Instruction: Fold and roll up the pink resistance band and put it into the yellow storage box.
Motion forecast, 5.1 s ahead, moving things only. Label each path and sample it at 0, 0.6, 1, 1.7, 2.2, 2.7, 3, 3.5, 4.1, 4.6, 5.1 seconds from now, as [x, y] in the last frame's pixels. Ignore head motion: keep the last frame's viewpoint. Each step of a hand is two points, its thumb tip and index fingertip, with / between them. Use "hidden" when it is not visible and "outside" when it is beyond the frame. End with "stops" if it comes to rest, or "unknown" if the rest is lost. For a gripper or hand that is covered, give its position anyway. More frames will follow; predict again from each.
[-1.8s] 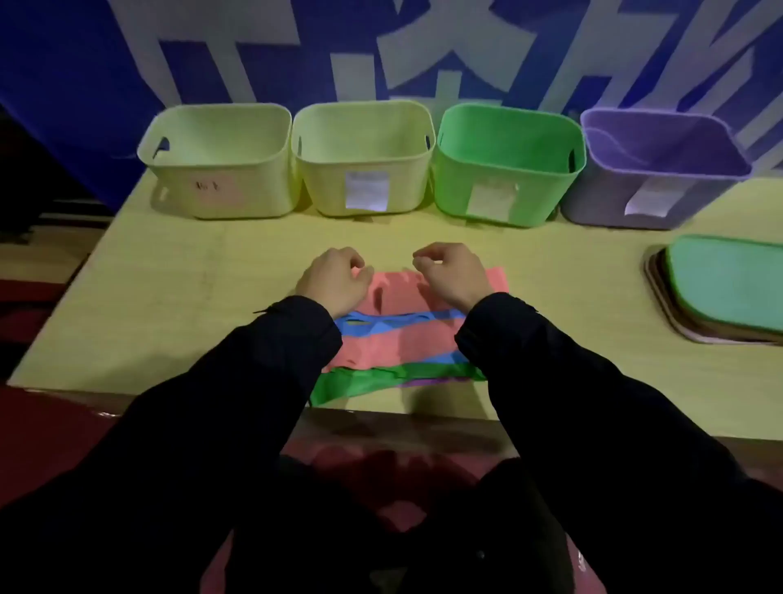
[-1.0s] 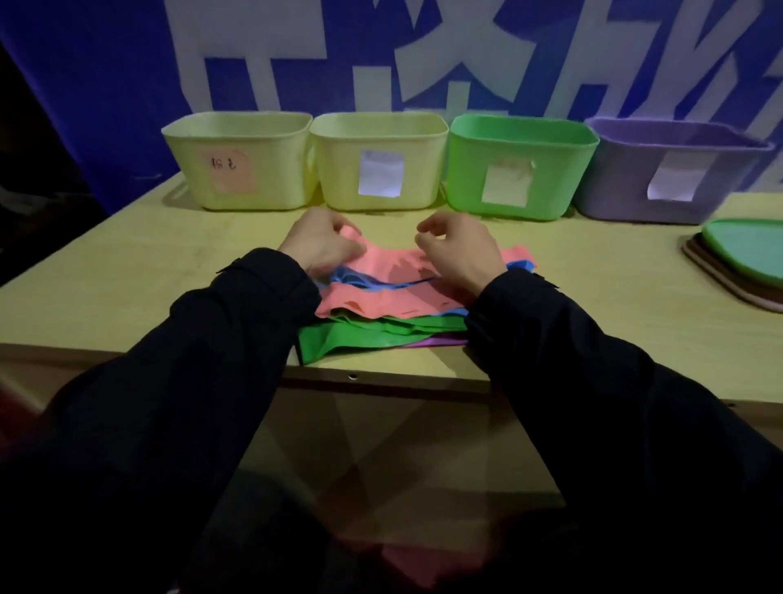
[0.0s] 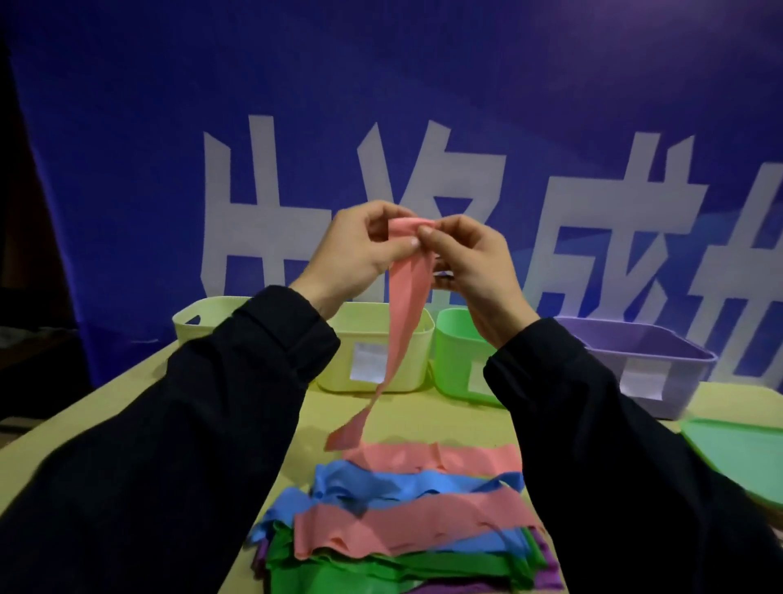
pink resistance band: [403, 325] [410, 421] [407, 441] [415, 433] [400, 426] [391, 430] [385, 434] [393, 427] [402, 417] stops
left hand: [416, 242]/[414, 223] [401, 345]/[403, 342] [399, 381]/[409, 376] [408, 366]/[411, 360] [402, 362]/[404, 352] [394, 363]/[392, 351] [388, 360]/[391, 353] [395, 355]/[397, 342] [392, 338]/[401, 324] [394, 348]/[404, 332] [401, 351]/[403, 338]
right hand: [422, 232]/[422, 238] [418, 348]/[417, 348] [430, 389]/[418, 384] [422, 365]/[420, 360] [413, 364]/[410, 358] [408, 363]/[407, 358] [406, 364]/[408, 357] [414, 356]/[412, 346] [423, 346]/[421, 333] [417, 353]/[418, 341] [414, 358]/[415, 349]

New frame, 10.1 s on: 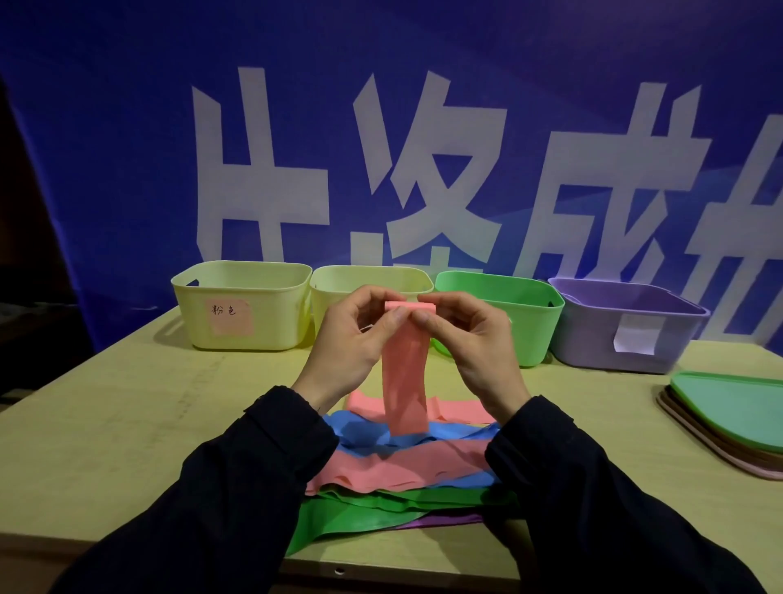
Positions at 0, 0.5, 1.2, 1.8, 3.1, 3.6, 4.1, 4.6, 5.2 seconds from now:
pink resistance band: [405, 363] [401, 359] [409, 359] [405, 355] [425, 335] [414, 321] [415, 321] [409, 327] [411, 331]
left hand: [403, 308]/[405, 301] [404, 310]/[408, 299] [403, 313]/[406, 301] [401, 311]/[404, 301] [395, 301]/[390, 309] [406, 319]/[410, 304] [397, 319]/[390, 306] [386, 320]/[391, 301] [391, 325]/[388, 297]
right hand: [417, 316]/[418, 300] [421, 312]/[418, 303] [419, 315]/[416, 306] [417, 320]/[416, 306] [423, 318]/[428, 305] [430, 313]/[428, 297] [423, 323]/[433, 317] [423, 323]/[434, 321] [420, 330]/[435, 325]

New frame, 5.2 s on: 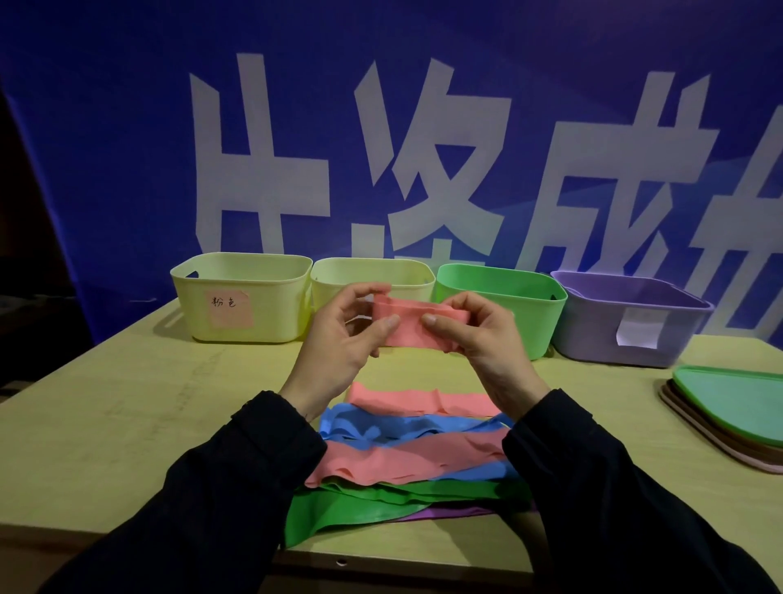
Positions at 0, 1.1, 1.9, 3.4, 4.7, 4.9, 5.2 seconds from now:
pink resistance band: [414, 323] [411, 317] [408, 319] [398, 315] [392, 318] [384, 316] [374, 315]
left hand: [394, 317]/[391, 289] [390, 314]/[382, 291] [399, 318]/[389, 301] [394, 308]/[386, 293] [385, 315]/[388, 296] [387, 317]/[389, 293] [372, 316]/[373, 297]
right hand: [423, 322]/[438, 318] [433, 306]/[428, 307] [424, 307]/[419, 308] [415, 305]/[404, 305] [395, 306]/[399, 301] [385, 308]/[383, 302] [377, 310]/[383, 311]

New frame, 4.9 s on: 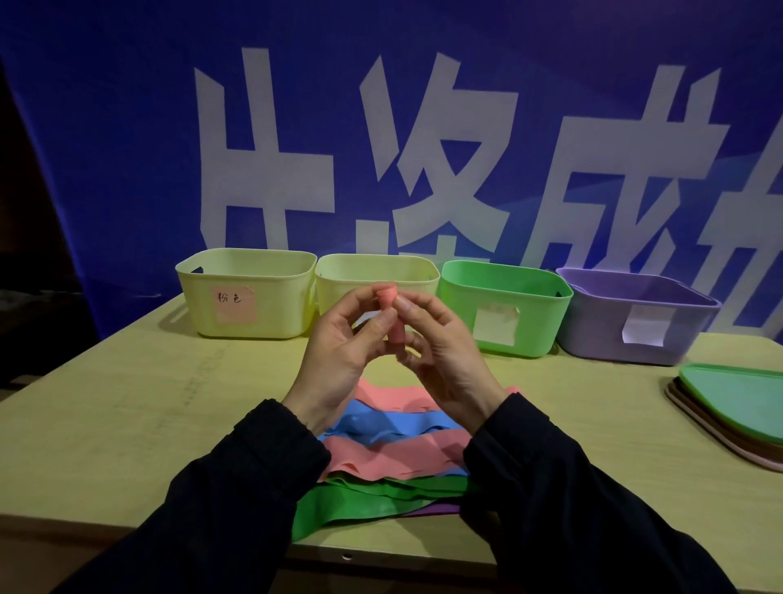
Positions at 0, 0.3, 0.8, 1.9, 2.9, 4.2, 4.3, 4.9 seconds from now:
pink resistance band: [390, 311] [380, 311] [346, 301] [265, 274] hidden hidden hidden hidden
pink resistance band: [426, 399] [426, 399] [426, 399] [426, 399] [426, 399] [395, 342] [395, 338] [383, 347]
left hand: [393, 312]/[395, 289] [378, 311]/[379, 293] [348, 306]/[347, 285] [261, 266]/[265, 265] [368, 376]/[353, 387] [388, 249]/[417, 249] [387, 247]/[415, 245] [389, 263]/[412, 262]
right hand: [391, 304]/[389, 298] [383, 306]/[389, 306] [360, 315]/[357, 304] [273, 262]/[276, 264] [383, 374]/[385, 376] [404, 243]/[417, 261] [404, 238]/[414, 254] [401, 256]/[406, 259]

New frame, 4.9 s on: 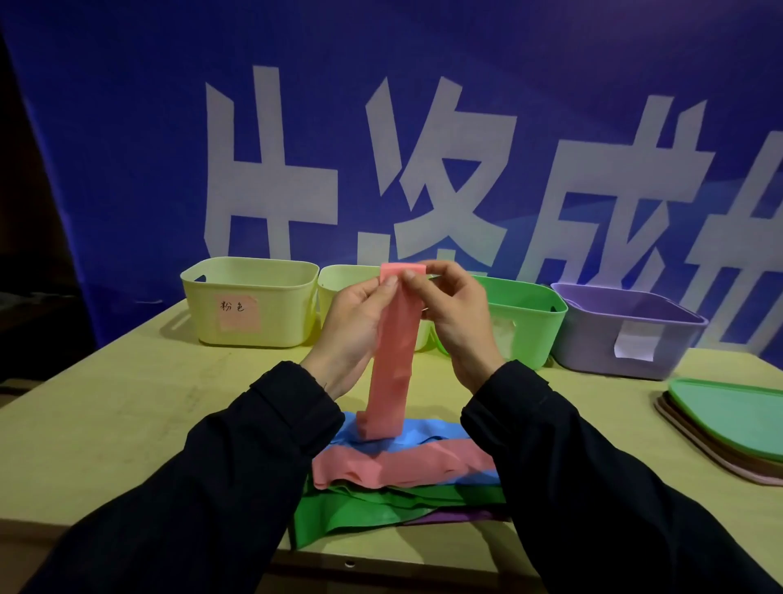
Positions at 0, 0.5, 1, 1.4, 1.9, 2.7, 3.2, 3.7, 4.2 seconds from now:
pink resistance band: [393, 361] [400, 364] [403, 358] [401, 365] [406, 365] [402, 371] stops
left hand: [395, 279]/[417, 278] [402, 283]/[405, 276] [392, 278]/[392, 261] [399, 295]/[399, 265] [396, 289]/[394, 274] [399, 295]/[399, 277] [394, 298]/[411, 294] [398, 297]/[397, 280] [397, 301]/[404, 294]
right hand: [407, 273]/[411, 275] [414, 289]/[412, 287] [414, 278]/[405, 270] [411, 289]/[410, 288] [418, 295]/[413, 287] [413, 297]/[411, 294] [416, 305]/[415, 302] [413, 304]/[412, 296] [414, 302]/[410, 296]

